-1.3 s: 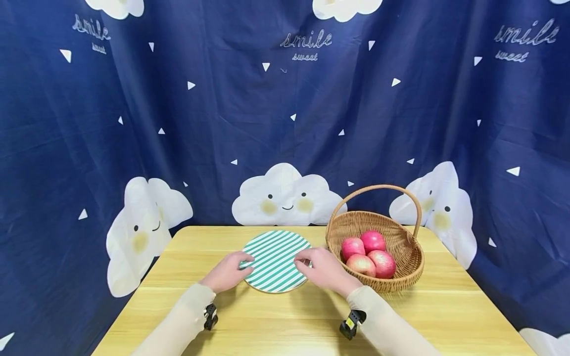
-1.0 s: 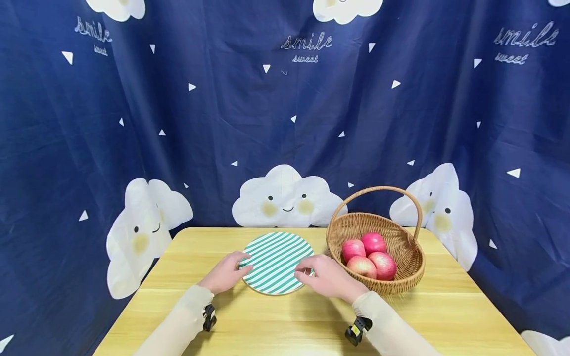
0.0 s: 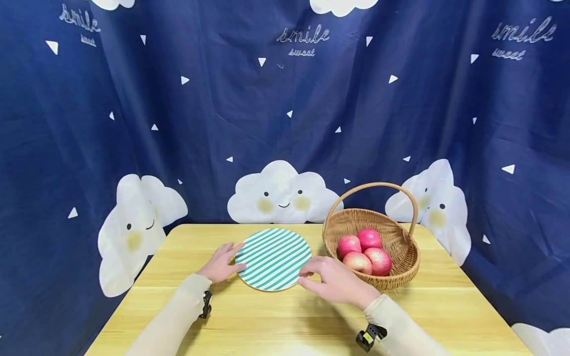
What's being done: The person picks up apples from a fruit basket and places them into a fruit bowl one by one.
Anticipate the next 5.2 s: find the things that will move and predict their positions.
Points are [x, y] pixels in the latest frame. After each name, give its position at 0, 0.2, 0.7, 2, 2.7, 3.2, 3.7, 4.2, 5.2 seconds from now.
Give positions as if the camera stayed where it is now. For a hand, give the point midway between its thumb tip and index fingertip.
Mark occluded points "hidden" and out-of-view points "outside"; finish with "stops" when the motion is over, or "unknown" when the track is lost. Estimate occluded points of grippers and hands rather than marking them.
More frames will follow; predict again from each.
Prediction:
left hand: [242, 255] [242, 255] [241, 256] [244, 260] [245, 265] stops
right hand: [297, 281] [298, 282] [299, 286] [315, 270] [334, 247] [343, 239] [343, 223] [356, 209] [369, 213]

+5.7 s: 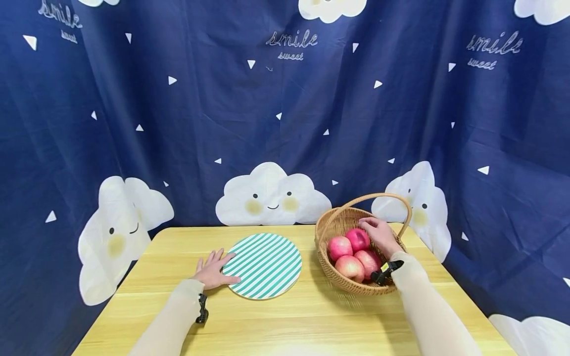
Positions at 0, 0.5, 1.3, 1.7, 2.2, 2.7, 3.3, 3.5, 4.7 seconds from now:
right hand: [358, 222] [352, 232] [352, 236] [352, 237] [352, 240] [351, 239] [351, 238] [351, 238] [352, 231]

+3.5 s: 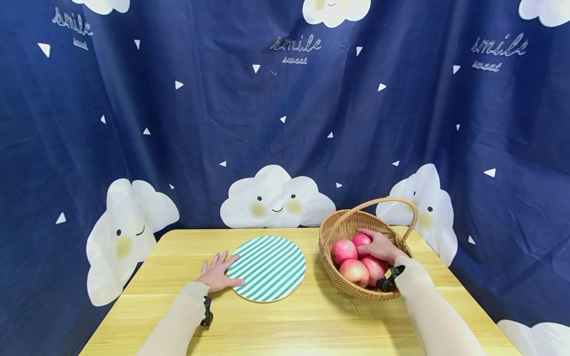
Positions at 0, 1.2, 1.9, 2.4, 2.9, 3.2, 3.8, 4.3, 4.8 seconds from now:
red apple: [362, 244] [363, 240] [362, 238] [360, 234] [358, 229] stops
right hand: [355, 241] [356, 234] [355, 232] [352, 229] [350, 223] stops

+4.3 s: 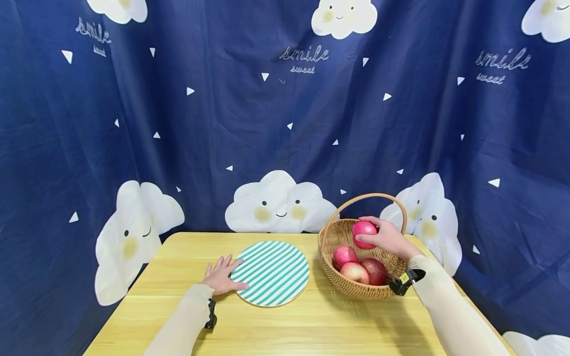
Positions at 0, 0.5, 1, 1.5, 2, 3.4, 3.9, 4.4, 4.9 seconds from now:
red apple: [364, 234] [362, 235] [358, 238] [352, 241] [343, 243] [299, 242] [282, 240] [276, 240] [269, 243]
right hand: [357, 229] [354, 231] [349, 235] [342, 239] [331, 242] [288, 243] [272, 241] [266, 240] [260, 242]

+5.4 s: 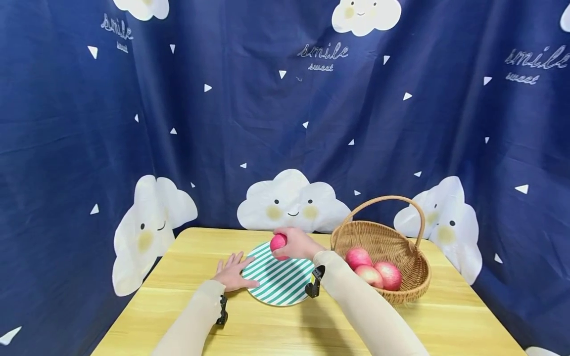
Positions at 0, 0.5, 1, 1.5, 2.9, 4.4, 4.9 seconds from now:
red apple: [281, 246] [279, 244] [277, 246] [276, 248] [273, 248] [267, 250] [268, 251]
right hand: [271, 245] [270, 243] [268, 246] [267, 248] [263, 242] [259, 247] [260, 248]

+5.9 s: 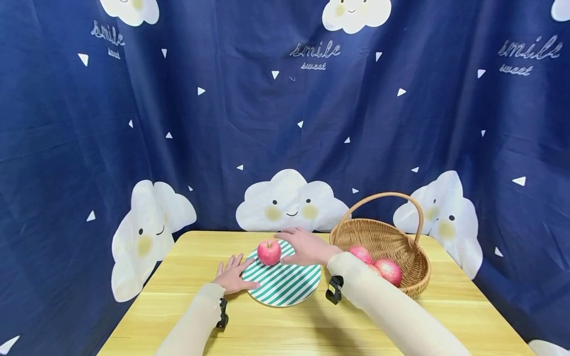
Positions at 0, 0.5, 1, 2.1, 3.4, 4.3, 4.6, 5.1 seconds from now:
right hand: [275, 249] [283, 247] [296, 241] [328, 250] [349, 234] [362, 221] [364, 223] [366, 231]

